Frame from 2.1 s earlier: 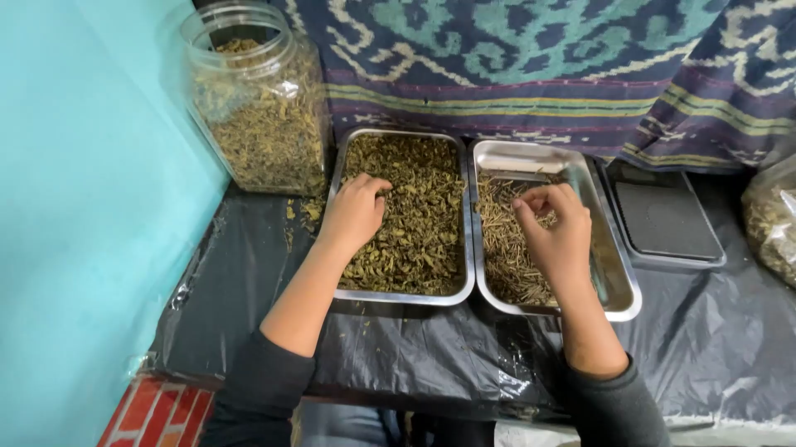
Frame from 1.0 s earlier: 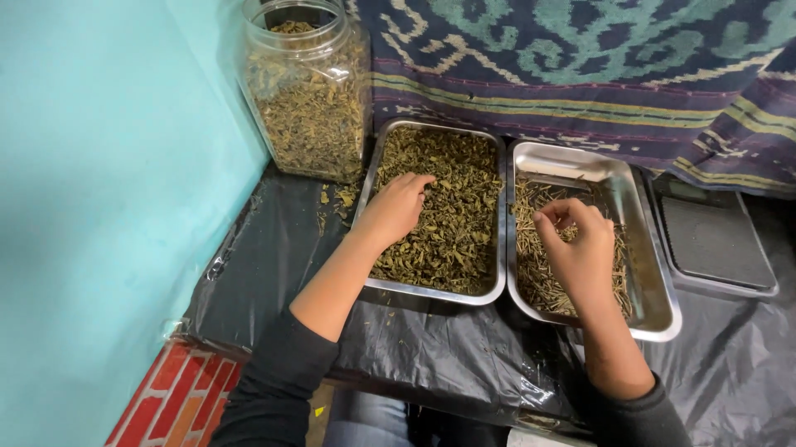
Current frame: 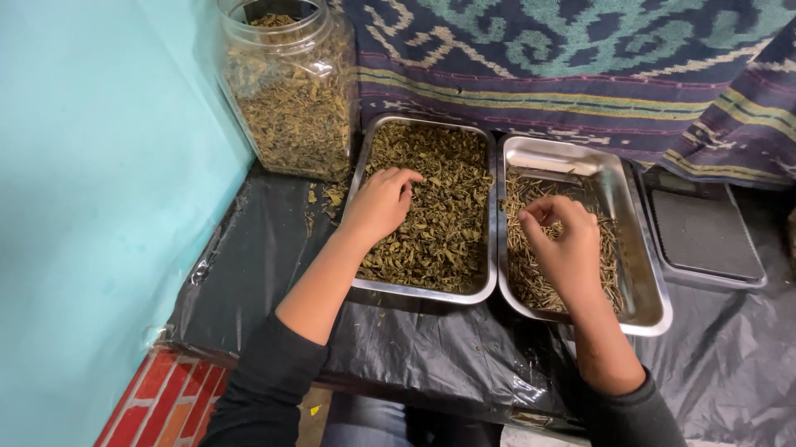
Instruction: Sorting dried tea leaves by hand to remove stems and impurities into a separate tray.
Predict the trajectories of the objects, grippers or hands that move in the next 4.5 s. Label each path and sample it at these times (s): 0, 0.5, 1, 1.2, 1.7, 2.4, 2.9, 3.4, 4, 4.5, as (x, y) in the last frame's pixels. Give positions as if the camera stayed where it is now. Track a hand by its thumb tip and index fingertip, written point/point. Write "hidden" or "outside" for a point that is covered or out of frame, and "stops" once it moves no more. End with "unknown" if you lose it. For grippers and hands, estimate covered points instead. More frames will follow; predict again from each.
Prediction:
left hand: (405, 191)/(420, 180) (408, 195)/(418, 181) (410, 193)/(419, 179) (410, 193)/(420, 178) (408, 194)/(417, 179) (408, 193)/(418, 178) (413, 199)/(420, 179) (414, 198)/(420, 180) (420, 200)/(422, 183) (418, 203)/(424, 191)

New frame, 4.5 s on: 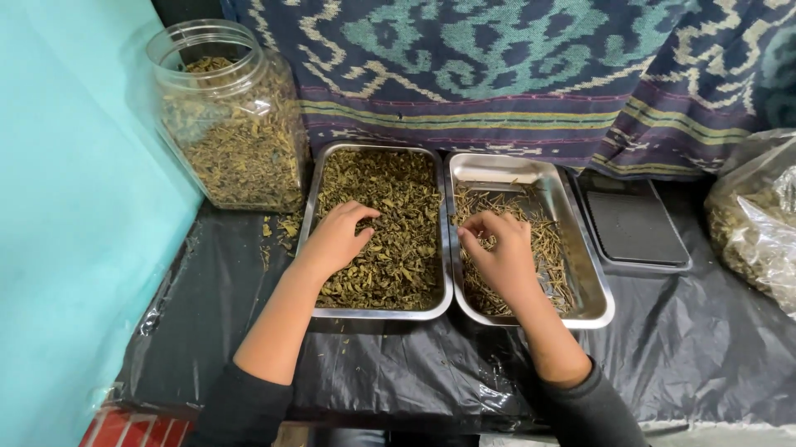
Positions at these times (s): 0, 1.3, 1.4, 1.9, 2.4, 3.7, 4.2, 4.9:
left hand: (370, 229)/(376, 216) (370, 230)/(374, 227) (370, 229)/(374, 226) (372, 231)/(374, 229) (371, 240)/(377, 237) (370, 231)/(375, 230) stops

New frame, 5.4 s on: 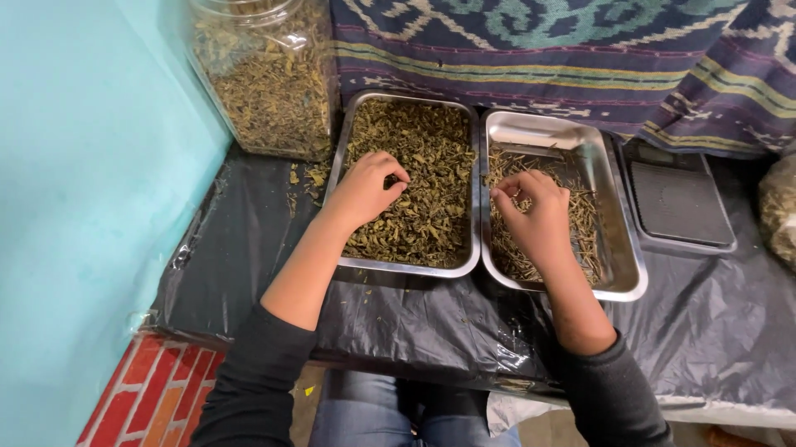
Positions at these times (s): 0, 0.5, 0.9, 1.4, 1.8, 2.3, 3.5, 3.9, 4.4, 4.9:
small tea stem: hidden hidden hidden hidden hidden hidden hidden (433, 211) (441, 213) (503, 181)
left hand: (404, 184)/(405, 183) (406, 185)/(408, 187) (401, 180)/(410, 183) (396, 188)/(406, 182) (422, 244)/(423, 223) (414, 230)/(422, 235) (424, 228)/(426, 225) (433, 211)/(427, 214) (441, 211)/(427, 211) (423, 207)/(436, 206)
right hand: (493, 194)/(499, 195) (472, 212)/(474, 205) (420, 245)/(420, 201) (445, 210)/(438, 193) (475, 197)/(468, 192) (470, 193)/(467, 191) (468, 195)/(468, 190) (462, 200)/(464, 196) (447, 213)/(449, 210) (502, 189)/(502, 187)

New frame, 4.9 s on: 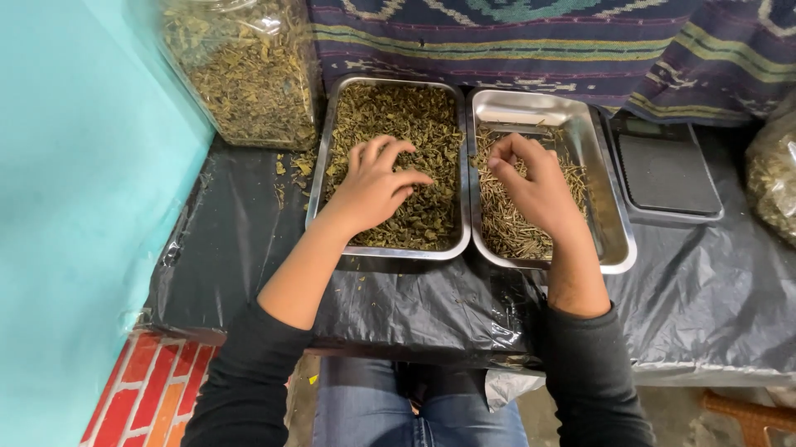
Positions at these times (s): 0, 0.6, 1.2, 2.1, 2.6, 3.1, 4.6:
left hand: (412, 190)/(424, 188) (439, 193)/(432, 191) (408, 192)/(419, 192) (431, 186)/(412, 160) (415, 188)/(429, 186) (416, 180)/(417, 180) (404, 191)/(416, 189)
right hand: (489, 167)/(489, 165) (451, 193)/(453, 191) (458, 186)/(454, 178) (427, 193)/(430, 183) (524, 161)/(520, 139) (488, 155)/(487, 150) (481, 162)/(477, 158)

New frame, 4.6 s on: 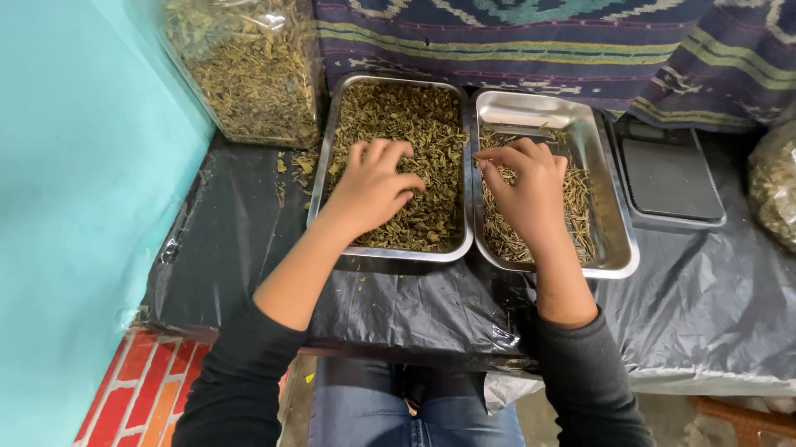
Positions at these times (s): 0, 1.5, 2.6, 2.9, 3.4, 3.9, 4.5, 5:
small tea stem: hidden hidden hidden (372, 213) (416, 186) (430, 193) (551, 166) hidden
left hand: (407, 192)/(419, 190) (380, 198)/(376, 196) (361, 212)/(355, 210) (374, 211)/(365, 213) (413, 182)/(414, 179) (428, 191)/(434, 162) (351, 133)/(364, 120) (383, 183)/(396, 179)
right hand: (485, 165)/(481, 160) (479, 167)/(475, 163) (433, 193)/(433, 191) (432, 193)/(433, 191) (421, 197)/(413, 190) (437, 191)/(430, 190) (551, 166)/(559, 169) (525, 158)/(531, 159)

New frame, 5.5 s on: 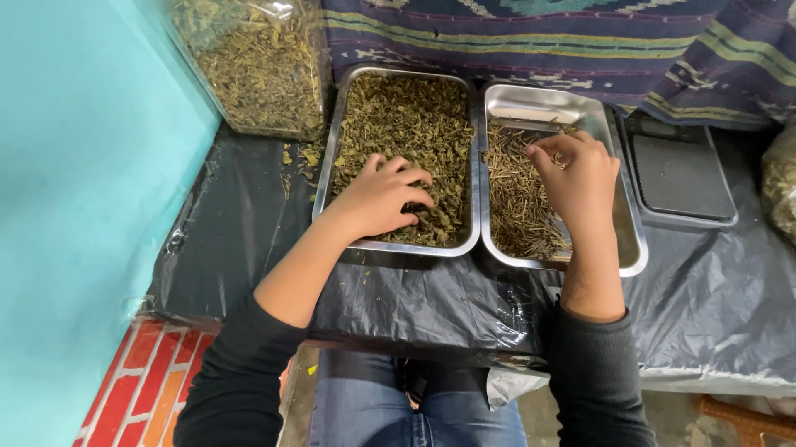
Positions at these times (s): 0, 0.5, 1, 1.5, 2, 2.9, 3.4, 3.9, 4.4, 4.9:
left hand: (416, 221)/(428, 209) (424, 191)/(439, 179) (417, 216)/(415, 212) (423, 197)/(433, 190) (429, 222)/(436, 211) (431, 194)/(440, 186) (407, 158)/(411, 131) (419, 174)/(424, 174) (425, 176)/(419, 182) (414, 163)/(429, 160)
right hand: (531, 153)/(535, 154) (527, 151)/(534, 151) (518, 156)/(522, 155) (520, 156)/(522, 155) (518, 155)/(519, 155) (518, 154)/(522, 153) (518, 155)/(522, 154) (520, 155)/(520, 154) (515, 155)/(518, 155) (507, 157)/(510, 158)

